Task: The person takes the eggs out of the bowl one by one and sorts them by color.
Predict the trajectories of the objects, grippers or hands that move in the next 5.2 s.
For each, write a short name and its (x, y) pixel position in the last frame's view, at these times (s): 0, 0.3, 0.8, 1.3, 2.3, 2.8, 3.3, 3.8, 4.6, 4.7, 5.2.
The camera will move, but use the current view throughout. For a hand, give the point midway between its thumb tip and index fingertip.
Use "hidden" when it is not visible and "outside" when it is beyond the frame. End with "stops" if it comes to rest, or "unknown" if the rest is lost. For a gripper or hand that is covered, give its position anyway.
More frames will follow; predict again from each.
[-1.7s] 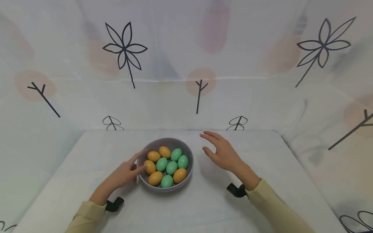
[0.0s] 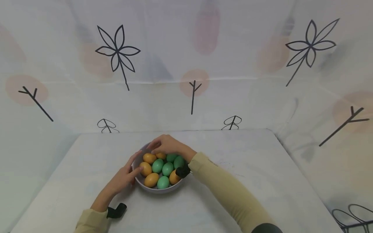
yellow egg: (149, 158) (149, 158) (149, 158) (149, 158) (148, 154) (153, 144) (176, 139) (198, 143) (208, 151) stops
right hand: (154, 152) (153, 153) (152, 157) (153, 158) (151, 154) (157, 144) (181, 138) (202, 140) (213, 152) stops

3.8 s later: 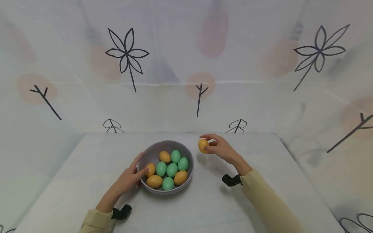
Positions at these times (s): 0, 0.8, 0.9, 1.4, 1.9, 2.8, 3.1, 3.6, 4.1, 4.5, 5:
yellow egg: (203, 146) (213, 154) stops
right hand: (207, 143) (218, 155) (217, 155) (216, 155) (217, 154) (190, 142) (177, 142) (166, 147) (168, 158) stops

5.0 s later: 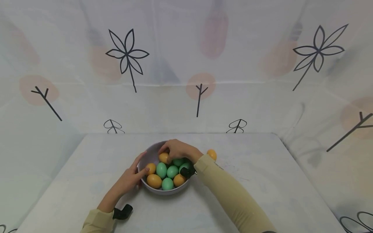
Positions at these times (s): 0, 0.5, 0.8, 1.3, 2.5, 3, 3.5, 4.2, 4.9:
yellow egg: (164, 157) (164, 154) (165, 150) (175, 147) (221, 148) (223, 155) stops
right hand: (168, 159) (168, 155) (169, 151) (178, 148) (226, 148) (228, 154) (227, 155) (227, 155) (225, 146)

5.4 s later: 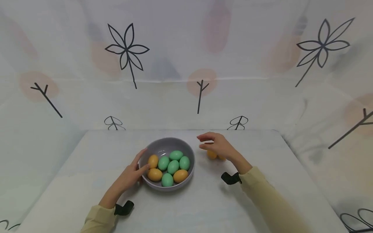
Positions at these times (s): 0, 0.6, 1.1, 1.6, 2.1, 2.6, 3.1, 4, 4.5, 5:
yellow egg: (153, 161) (153, 161) (153, 161) (153, 161) (153, 162) (153, 163) (152, 164) (153, 158) (159, 146) (178, 139)
right hand: (204, 143) (176, 142) (163, 146) (157, 156) (157, 161) (157, 163) (155, 165) (157, 159) (163, 147) (181, 139)

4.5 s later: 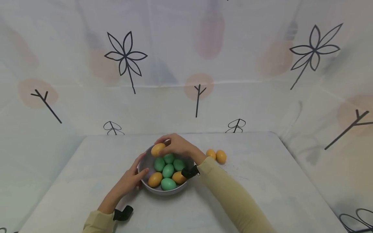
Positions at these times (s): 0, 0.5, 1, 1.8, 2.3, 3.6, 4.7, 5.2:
yellow egg: (158, 150) (176, 142) (199, 141) (233, 147) (233, 154) stops
right hand: (161, 150) (179, 142) (203, 140) (238, 144) (238, 150) (236, 152) (216, 142) (190, 147)

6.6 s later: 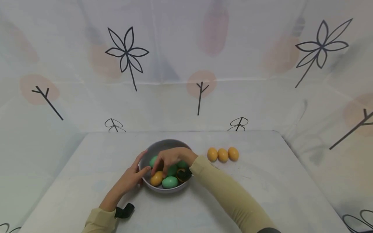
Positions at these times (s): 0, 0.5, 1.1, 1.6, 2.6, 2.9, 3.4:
yellow egg: (157, 179) (157, 179) (159, 173) (170, 162) (220, 147) (235, 145) (244, 150)
right hand: (162, 178) (161, 180) (162, 175) (173, 163) (226, 147) (240, 143) (248, 147)

